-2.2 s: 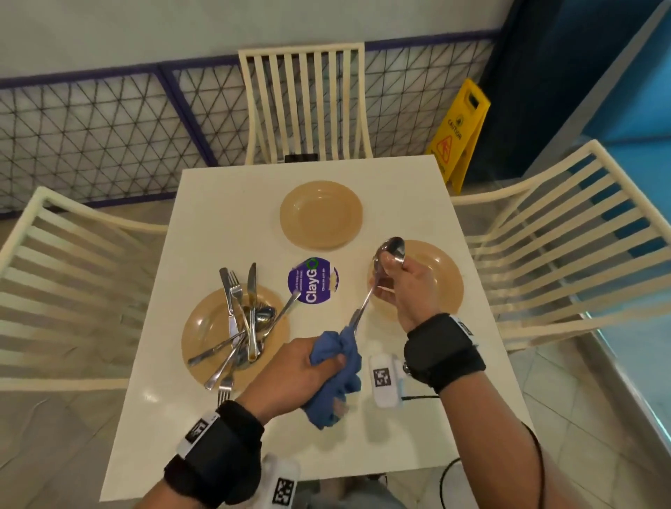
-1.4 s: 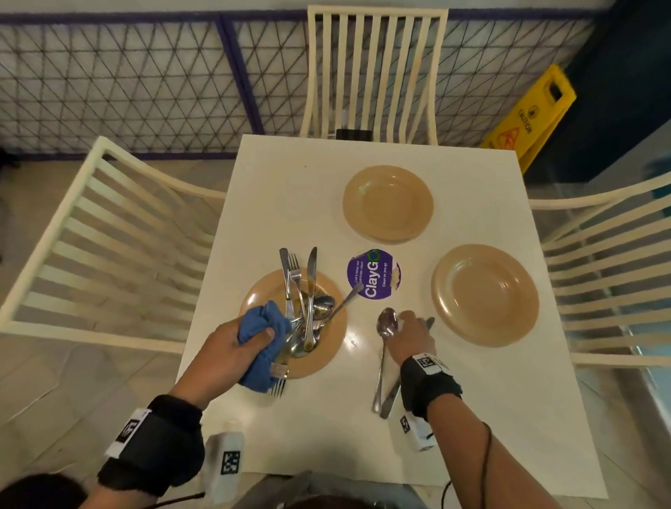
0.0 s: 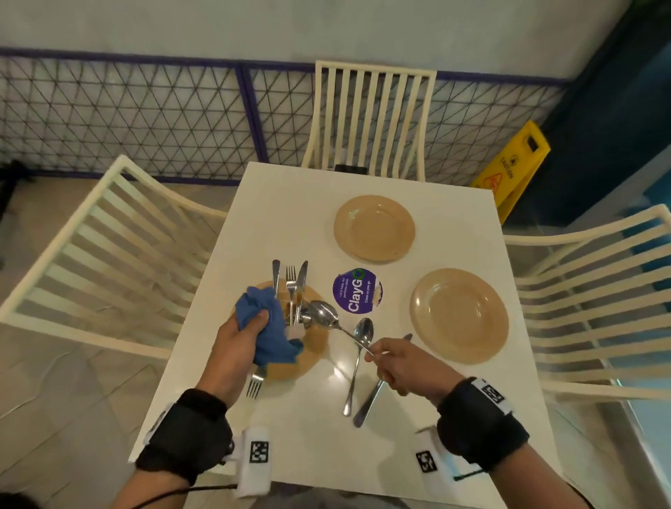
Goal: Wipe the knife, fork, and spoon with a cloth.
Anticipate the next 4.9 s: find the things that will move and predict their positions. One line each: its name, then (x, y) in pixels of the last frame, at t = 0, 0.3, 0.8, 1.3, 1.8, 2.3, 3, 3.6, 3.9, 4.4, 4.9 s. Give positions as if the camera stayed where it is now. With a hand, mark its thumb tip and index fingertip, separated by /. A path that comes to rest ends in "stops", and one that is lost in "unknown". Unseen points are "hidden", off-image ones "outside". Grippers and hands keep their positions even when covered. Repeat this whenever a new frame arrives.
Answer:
blue cloth: (268, 325) (338, 306) (376, 286) (421, 342) (401, 378) (352, 398) (278, 366) (234, 362) (218, 370) (227, 357) (273, 291)
metal spoon: (342, 329) (361, 340) (414, 331) (440, 353) (448, 319) (403, 326) (374, 362) (364, 361) stops
metal table knife: (300, 294) (300, 294) (300, 294) (300, 294) (300, 294) (300, 294) (300, 294) (300, 294) (297, 299) (300, 300) (282, 283)
left hand: (263, 312)/(269, 300) (336, 292)/(329, 280) (375, 266)/(375, 266) (432, 328)/(429, 340) (413, 358)/(411, 369) (360, 375)/(358, 380) (285, 352)/(283, 343) (237, 348)/(237, 341) (219, 355)/(219, 353) (231, 341)/(233, 335) (285, 289)/(286, 274)
right hand: (377, 356)/(366, 363) (373, 360)/(356, 366) (420, 345)/(402, 354) (436, 303)/(426, 306) (454, 275)/(449, 281) (419, 298)/(414, 300) (386, 342)/(382, 341) (291, 330)/(301, 337) (294, 331)/(300, 334) (300, 341)/(301, 344) (283, 328)/(296, 340)

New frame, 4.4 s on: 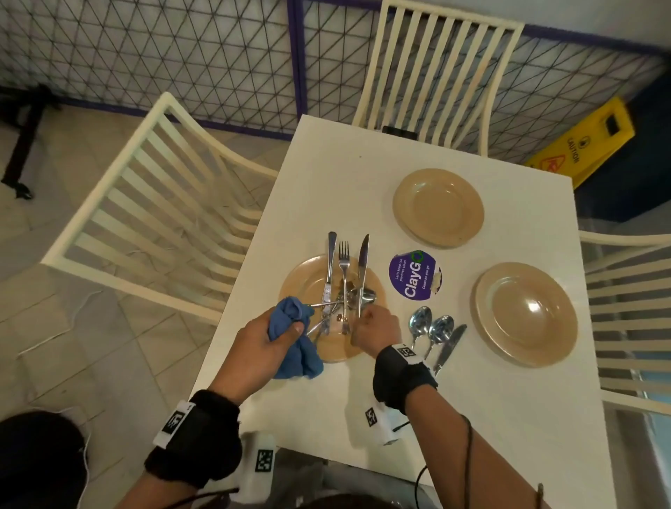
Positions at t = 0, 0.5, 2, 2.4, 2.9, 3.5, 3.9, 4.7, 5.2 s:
blue cloth: (294, 338) (353, 275) (417, 277) (391, 271) (374, 285) (373, 300) (403, 324) (372, 336) (335, 335)
metal table knife: (361, 281) (365, 269) (452, 293) (427, 276) (430, 254) (450, 265) (508, 290) (482, 396) (460, 374)
left hand: (299, 322)/(299, 315) (369, 276)/(367, 258) (430, 282)/(426, 263) (412, 290)/(400, 259) (383, 298)/(383, 269) (386, 300)/(384, 279) (415, 326)/(415, 299) (385, 341)/(373, 310) (345, 339)/(336, 310)
right hand: (356, 324)/(357, 326) (362, 318)/(372, 331) (428, 333)/(424, 344) (432, 275)/(422, 273) (451, 215)/(439, 227) (467, 235)/(460, 241) (503, 255)/(495, 258) (468, 355)/(464, 355) (463, 340)/(458, 354)

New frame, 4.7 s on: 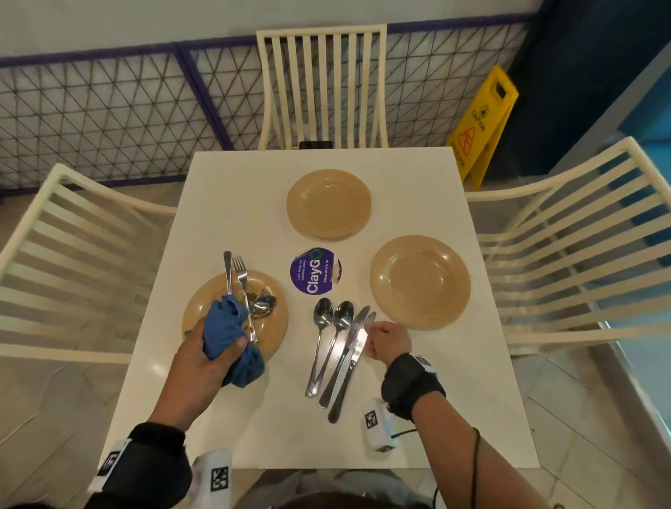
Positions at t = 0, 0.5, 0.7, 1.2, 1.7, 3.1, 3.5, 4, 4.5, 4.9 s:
blue cloth: (231, 338) (195, 345) (177, 341) (141, 349) (135, 338) (221, 344) (259, 311) (230, 271) (211, 256) (223, 263)
metal table knife: (351, 367) (325, 352) stops
metal fork: (246, 297) (246, 297) (246, 297) (246, 297) (232, 283) (272, 258) (253, 257) (241, 296) (235, 311) (238, 294)
left hand: (243, 339)/(232, 313) (204, 347)/(196, 322) (187, 343)/(179, 321) (147, 349)/(142, 332) (141, 343)/(140, 320) (229, 335)/(236, 326) (259, 299)/(264, 291) (242, 268)/(247, 255) (226, 254)/(220, 237) (234, 266)/(218, 239)
right hand: (369, 333)/(363, 335) (361, 320)/(360, 335) (313, 312)/(312, 318) (240, 293)/(247, 300) (240, 279)/(244, 285) (282, 246)/(282, 252) (262, 258)/(261, 264) (250, 276)/(248, 286) (238, 296)/(234, 310) (256, 301)/(248, 321)

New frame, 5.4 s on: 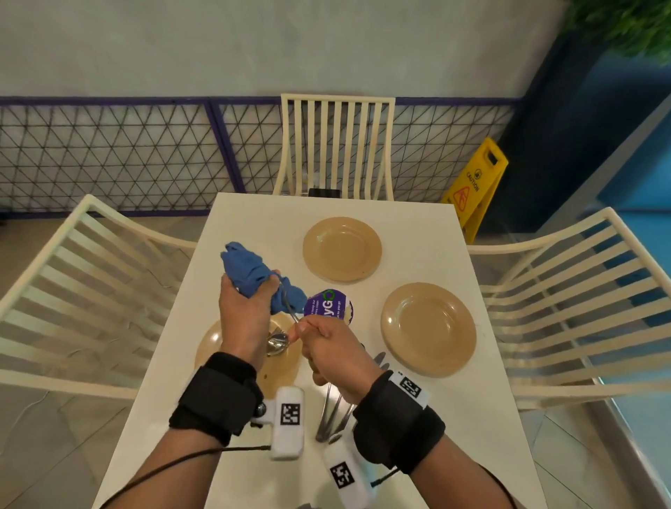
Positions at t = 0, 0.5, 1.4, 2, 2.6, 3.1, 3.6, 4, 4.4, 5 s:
blue cloth: (257, 278) (321, 326) (366, 366) (252, 375) (176, 394) (134, 405) (147, 379) (184, 328) (269, 359) (299, 392)
metal fork: (290, 312) (325, 349) (393, 327) (355, 403) hidden hidden hidden hidden hidden hidden
metal table knife: (243, 320) (243, 320) (243, 320) (243, 320) (243, 320) (233, 326) (233, 307) (230, 288) (277, 273) (339, 271)
left hand: (278, 281)/(260, 263) (332, 322)/(325, 304) (377, 371)/(373, 346) (266, 383)/(261, 349) (192, 394)/(184, 366) (136, 389)/(156, 389) (159, 384)/(156, 357) (179, 346)/(196, 320) (265, 347)/(268, 331) (303, 373)/(303, 351)
right hand: (306, 323)/(292, 340) (337, 305)/(331, 304) (410, 294)/(403, 295) (369, 370)/(369, 369) (311, 341)/(310, 339) (239, 328)/(246, 333) (241, 305)/(240, 306) (238, 283)/(240, 283) (283, 265)/(284, 267) (338, 257)/(335, 260)

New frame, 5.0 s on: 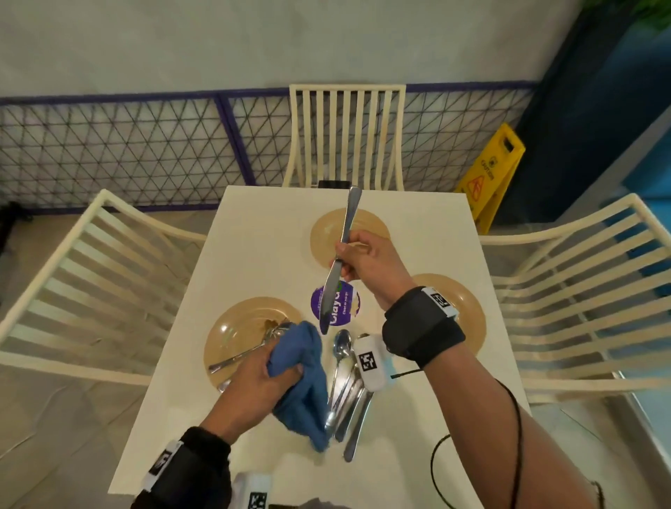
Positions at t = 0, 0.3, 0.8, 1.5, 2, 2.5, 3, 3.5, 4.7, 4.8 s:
blue cloth: (301, 380) (312, 319) (298, 309) (298, 287) (279, 268) (334, 313) (379, 359) (361, 371) (184, 349) (178, 349)
metal table knife: (340, 260) (320, 281) (291, 278) (302, 272) (305, 300) (326, 289) (394, 334) (396, 331) (339, 401) hidden
left hand: (305, 361)/(305, 340) (320, 328)/(315, 295) (303, 307)/(304, 289) (300, 278)/(302, 264) (282, 260)/(285, 251) (336, 306)/(334, 295) (384, 368)/(382, 348) (370, 372)/(370, 353) (188, 347)/(191, 333) (183, 348)/(184, 335)
right hand: (339, 247)/(337, 249) (315, 276)/(317, 281) (331, 349)/(329, 356) (328, 346)/(321, 361) (340, 359)/(333, 381) (344, 361)/(338, 379) (407, 307)/(399, 316) (419, 306)/(406, 312) (345, 344)/(350, 354) (314, 335)/(320, 341)

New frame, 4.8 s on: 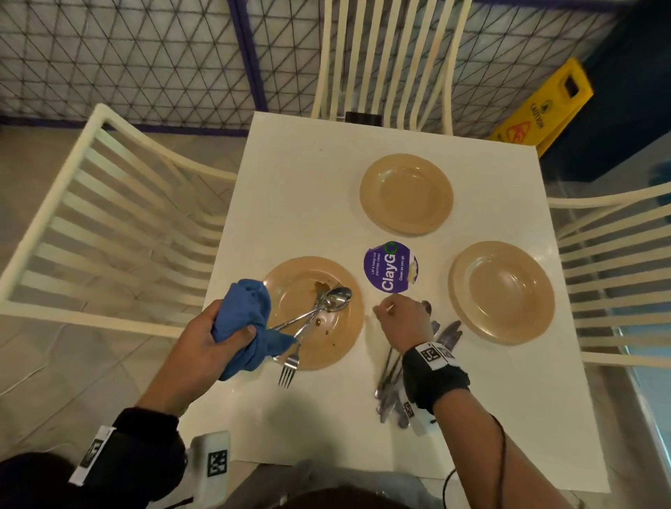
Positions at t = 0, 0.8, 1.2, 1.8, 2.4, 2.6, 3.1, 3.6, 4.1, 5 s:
blue cloth: (247, 326) (233, 328) (252, 287) (380, 254) (332, 222) (351, 243) (349, 275) (403, 338) (443, 343) (329, 351)
metal spoon: (309, 314) (302, 307) (333, 275) (375, 273) (357, 258) (365, 250) (361, 270) (431, 292) (467, 314) (420, 365)
left hand: (253, 325)/(253, 311) (235, 327)/(236, 313) (255, 292)/(258, 255) (370, 238)/(366, 215) (336, 202)/(323, 186) (356, 228)/(348, 216) (355, 261)/(354, 252) (406, 317)/(412, 302) (454, 327)/(453, 313) (330, 344)/(328, 321)
right hand: (379, 306)/(383, 312) (350, 289)/(351, 289) (363, 243)/(358, 243) (396, 203)/(392, 206) (371, 295)/(359, 312) (374, 286)/(370, 307) (376, 303)/(371, 323) (449, 247)/(442, 267) (480, 275)/(475, 291) (442, 347)/(438, 351)

